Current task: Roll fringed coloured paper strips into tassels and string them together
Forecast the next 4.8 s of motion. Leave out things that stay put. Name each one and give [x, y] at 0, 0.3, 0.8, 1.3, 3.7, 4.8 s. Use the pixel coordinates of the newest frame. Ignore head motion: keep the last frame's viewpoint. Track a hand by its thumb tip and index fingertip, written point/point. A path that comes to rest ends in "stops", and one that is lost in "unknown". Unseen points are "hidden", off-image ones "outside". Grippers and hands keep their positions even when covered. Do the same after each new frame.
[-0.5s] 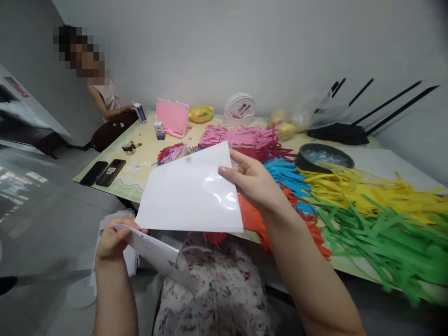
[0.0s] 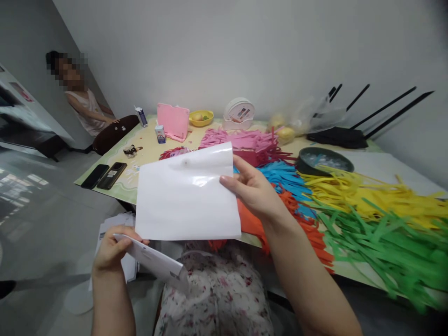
glossy white sheet: [188, 198] [192, 201] [201, 203] [204, 204] [342, 137] hidden
flat white box with tassel picture: [155, 262] [156, 265] [161, 270] [171, 243] hidden [127, 186]
left hand: [131, 240]/[140, 241] [132, 248]/[142, 248] [139, 247]/[150, 245] [155, 240]/[166, 236] unknown
right hand: [220, 178]/[212, 157] [223, 181]/[216, 161] [230, 193]/[222, 179] [235, 205]/[228, 185] [347, 141]/[346, 137] [151, 208]/[135, 192]

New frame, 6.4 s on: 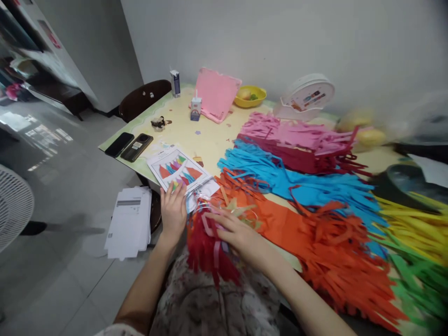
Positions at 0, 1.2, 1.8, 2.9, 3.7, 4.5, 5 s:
flat white box with tassel picture: [179, 175] [187, 174] [188, 174] [199, 172] [218, 169] [261, 271] [252, 249]
bunch of multicoloured paper tassels: [214, 233] [219, 205] [216, 194] [225, 188] [254, 164] hidden hidden
left hand: [185, 197]/[189, 186] [192, 203]/[198, 190] [196, 200]/[196, 189] [192, 179]/[196, 179] [216, 180]/[230, 179] [257, 249]/[240, 222] [251, 246]/[233, 219]
right hand: [224, 233]/[205, 233] [207, 220]/[198, 206] [195, 205]/[192, 199] [201, 208]/[197, 193] [248, 208]/[266, 188] [293, 252]/[311, 224] [259, 254]/[262, 238]

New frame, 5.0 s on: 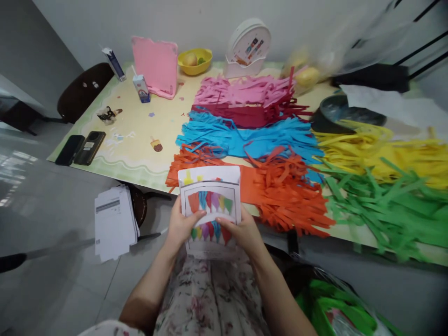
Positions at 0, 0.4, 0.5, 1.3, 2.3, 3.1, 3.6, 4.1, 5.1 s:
flat white box with tassel picture: [211, 215] [211, 210] [213, 217] [211, 243] [210, 247] [209, 251] [209, 254] [210, 257] [211, 258]
left hand: [207, 213]/[194, 194] [207, 217]/[198, 204] [208, 223]/[200, 209] [187, 207]/[190, 203] [188, 210]/[188, 202] [191, 214]/[194, 210] [192, 213]/[196, 212] [191, 216]/[197, 214] [192, 218]/[198, 217]
right hand: [216, 217]/[220, 202] [221, 212]/[228, 196] [235, 207]/[244, 192] [241, 214]/[240, 214] [233, 217]/[233, 210] [228, 217]/[221, 212] [230, 217]/[222, 217] [230, 219]/[221, 221] [232, 223]/[222, 224]

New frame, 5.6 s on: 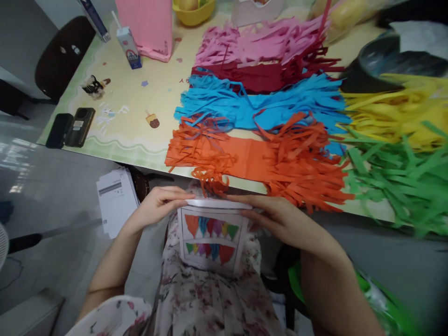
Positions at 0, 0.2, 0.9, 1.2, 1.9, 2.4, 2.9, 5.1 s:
left hand: [187, 202]/[196, 200] [188, 200]/[196, 197] [236, 200]/[240, 197] [237, 199]/[239, 199] [243, 201]/[248, 203] [236, 203]/[248, 199] [232, 203]/[240, 200] unknown
right hand: [241, 211]/[224, 199] [238, 209]/[224, 192] [238, 208]/[227, 182] [239, 207]/[226, 185] [241, 205]/[231, 186] [242, 204]/[239, 202] [244, 207]/[241, 204] outside

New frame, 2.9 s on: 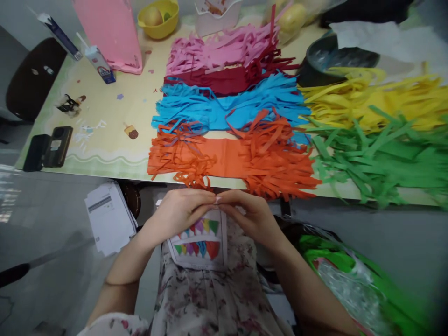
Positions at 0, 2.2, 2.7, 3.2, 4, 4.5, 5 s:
flat white box with tassel picture: [198, 237] hidden hidden hidden [137, 226] [140, 217] [135, 216]
glossy white sheet: [421, 47] outside outside hidden [120, 146] [115, 161] [119, 157]
right hand: [222, 208]/[219, 205] outside outside outside [153, 148]/[151, 128] [146, 160]/[142, 154] [144, 166]/[136, 166]

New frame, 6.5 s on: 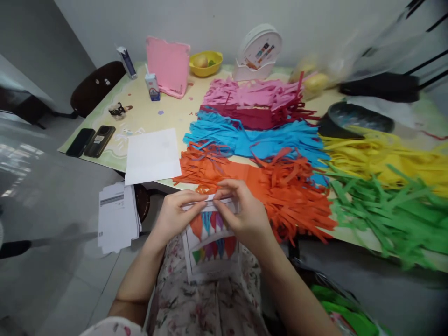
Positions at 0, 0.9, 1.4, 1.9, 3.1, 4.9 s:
flat white box with tassel picture: [211, 239] [318, 273] outside hidden hidden hidden
glossy white sheet: [153, 156] [153, 156] [153, 156] [153, 156] [143, 119] [174, 127]
left hand: [207, 203]/[210, 200] [287, 243]/[284, 223] outside [168, 194]/[172, 186] [114, 151]/[115, 150] [268, 199]/[270, 189]
right hand: [216, 200]/[217, 187] [348, 261]/[310, 244] outside [211, 222]/[204, 210] [172, 136]/[173, 138] [260, 195]/[254, 192]

